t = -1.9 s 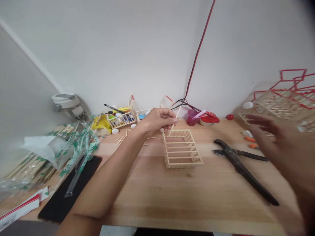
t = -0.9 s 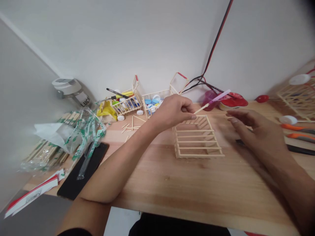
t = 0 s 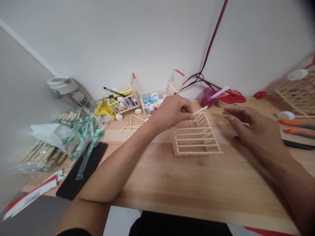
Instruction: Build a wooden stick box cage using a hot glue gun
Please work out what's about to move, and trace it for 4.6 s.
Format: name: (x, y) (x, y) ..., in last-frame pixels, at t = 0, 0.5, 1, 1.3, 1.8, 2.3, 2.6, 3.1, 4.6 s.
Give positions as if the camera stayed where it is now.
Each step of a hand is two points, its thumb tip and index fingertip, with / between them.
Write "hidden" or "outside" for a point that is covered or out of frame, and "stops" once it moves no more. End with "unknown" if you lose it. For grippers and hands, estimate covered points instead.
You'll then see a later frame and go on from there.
thin wooden stick: (197, 112) (197, 115) (192, 120) stops
left hand: (192, 117)/(191, 119) (193, 118)/(191, 120) (193, 121)/(191, 123) (193, 122)/(192, 126) (193, 121)/(194, 127) (195, 121)/(196, 126) (194, 122)/(196, 127) (194, 121)/(196, 126) (195, 117)/(191, 125)

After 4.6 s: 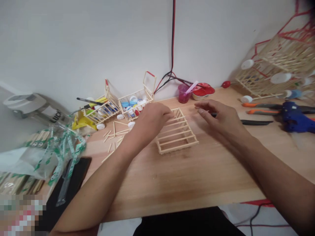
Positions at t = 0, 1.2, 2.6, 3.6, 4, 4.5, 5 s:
left hand: (171, 115)/(169, 123) (138, 116)/(144, 114) (147, 124)/(151, 120) (163, 121)/(162, 125) (163, 120)/(163, 127) stops
right hand: (198, 110)/(195, 105) (163, 122)/(170, 124) (165, 122)/(171, 124) (193, 111)/(190, 114) (187, 118)/(187, 125) stops

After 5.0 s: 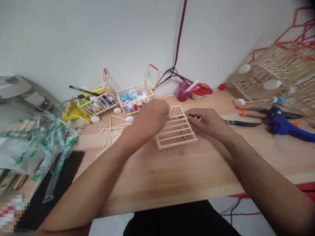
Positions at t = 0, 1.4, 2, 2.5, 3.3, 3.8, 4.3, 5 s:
left hand: (165, 115)/(163, 123) (153, 98)/(155, 106) (143, 95)/(145, 105) (138, 92)/(140, 104) (134, 90)/(138, 99) (120, 95)/(125, 100) (112, 144)/(116, 146) (138, 117)/(142, 120)
right hand: (185, 116)/(184, 123) (194, 109)/(189, 109) (171, 143)/(165, 122) (169, 146)/(161, 122) (163, 151)/(158, 124) (210, 90)/(194, 86) (202, 99)/(188, 96) (204, 98)/(190, 95)

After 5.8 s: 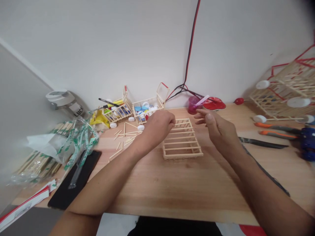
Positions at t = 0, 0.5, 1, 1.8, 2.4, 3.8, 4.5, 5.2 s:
thin wooden stick: (178, 123) (178, 124) (181, 117) (178, 123) (179, 122) (169, 108) (174, 106) (175, 108)
blue hot glue gun: (309, 142) (309, 142) (309, 142) (309, 142) (309, 142) outside (231, 110) (229, 112)
left hand: (170, 123)/(173, 127) (169, 123)/(173, 127) (170, 121)/(174, 121) (169, 122)/(174, 125) (169, 122)/(173, 126) (172, 110)/(170, 111) (176, 110)/(174, 115) (176, 112)/(175, 117)
right hand: (207, 114)/(196, 111) (205, 115)/(195, 112) (203, 116)/(194, 113) (207, 115)/(196, 112) (207, 114)/(196, 112) (314, 109)/(293, 109) (218, 118)/(210, 121) (213, 121)/(210, 125)

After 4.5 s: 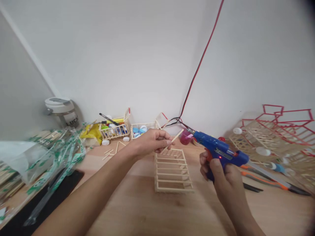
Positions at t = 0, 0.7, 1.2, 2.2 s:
blue hot glue gun: (220, 151) (217, 152) (219, 152) (213, 152)
right hand: (210, 157)/(203, 157) (206, 158)/(202, 161) (207, 158)/(204, 162) (203, 160)/(200, 162)

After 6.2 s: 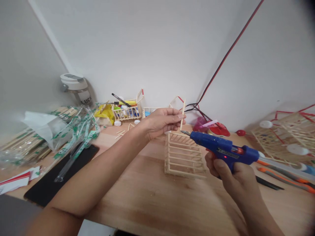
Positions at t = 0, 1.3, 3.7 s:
thin wooden stick: (183, 115) (180, 114) (191, 126)
blue hot glue gun: (225, 149) (219, 155) hidden
left hand: (189, 117)/(184, 119) (182, 114)/(182, 117) (187, 131)/(187, 130)

